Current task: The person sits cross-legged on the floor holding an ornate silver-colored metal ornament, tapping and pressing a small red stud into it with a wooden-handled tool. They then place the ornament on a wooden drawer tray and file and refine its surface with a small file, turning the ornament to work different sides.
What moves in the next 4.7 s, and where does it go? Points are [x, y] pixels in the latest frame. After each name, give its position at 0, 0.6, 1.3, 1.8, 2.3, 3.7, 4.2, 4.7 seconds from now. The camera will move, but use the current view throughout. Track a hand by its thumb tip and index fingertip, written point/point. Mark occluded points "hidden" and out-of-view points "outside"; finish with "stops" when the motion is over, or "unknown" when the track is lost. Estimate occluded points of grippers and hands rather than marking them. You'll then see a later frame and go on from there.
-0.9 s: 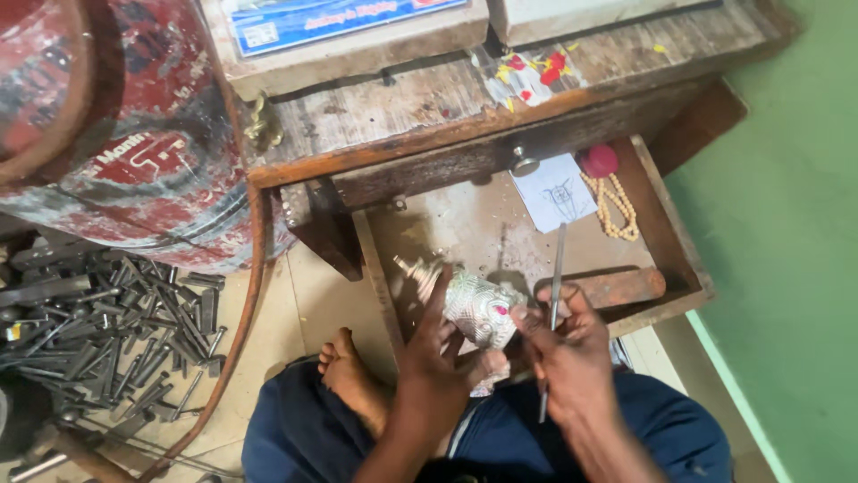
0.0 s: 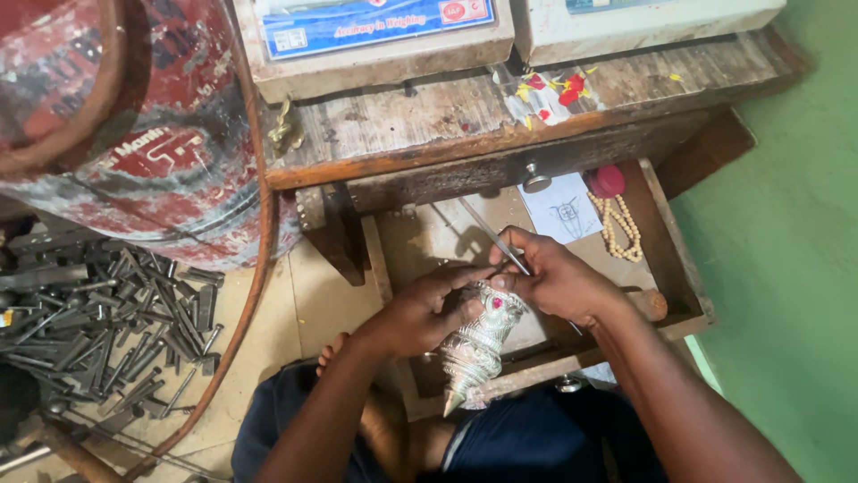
ornate silver ornament: [477, 341] [473, 328] [469, 324] [464, 326] [460, 324] [466, 333] stops
small metal file: [517, 263] [551, 300] [495, 334] [481, 320] [484, 329] [544, 324] [490, 339] [504, 334]
left hand: [481, 312]/[491, 273] [475, 306]/[483, 280] [470, 300]/[473, 274] [466, 301]/[466, 281] [468, 297]/[468, 278] [464, 306]/[466, 285] [468, 309]/[473, 280] [467, 310]/[469, 287]
right hand: [496, 285]/[493, 267] [549, 326]/[548, 293] [507, 355]/[502, 332] [496, 349]/[487, 328] [503, 362]/[497, 336] [554, 348]/[536, 325] [518, 361]/[503, 341] [530, 363]/[502, 336]

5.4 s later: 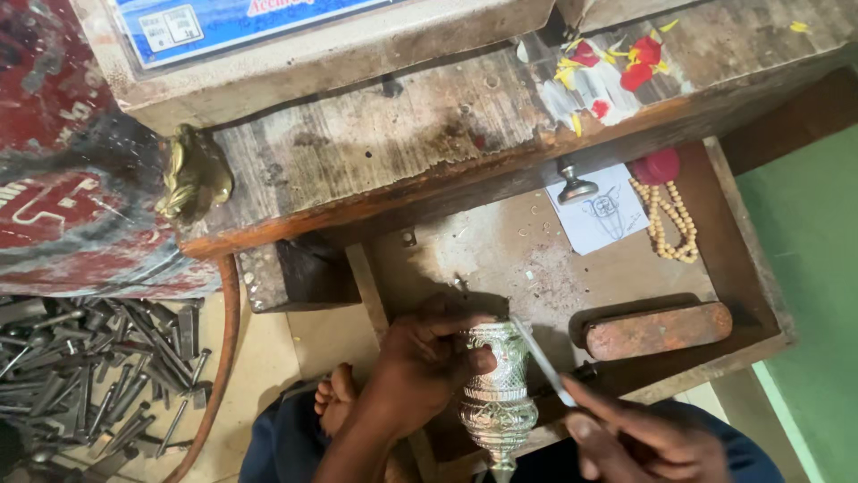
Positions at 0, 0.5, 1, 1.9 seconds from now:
ornate silver ornament: [497, 390] [513, 378] [511, 373] [511, 370]
small metal file: [555, 381] [547, 393] [534, 395] [529, 394]
left hand: [492, 358]/[496, 326] [500, 375]/[490, 327] [495, 372]/[486, 334] [488, 361]/[483, 330]
right hand: [581, 419]/[576, 379] [566, 436]/[560, 398] [551, 440]/[543, 399] [564, 437]/[553, 411]

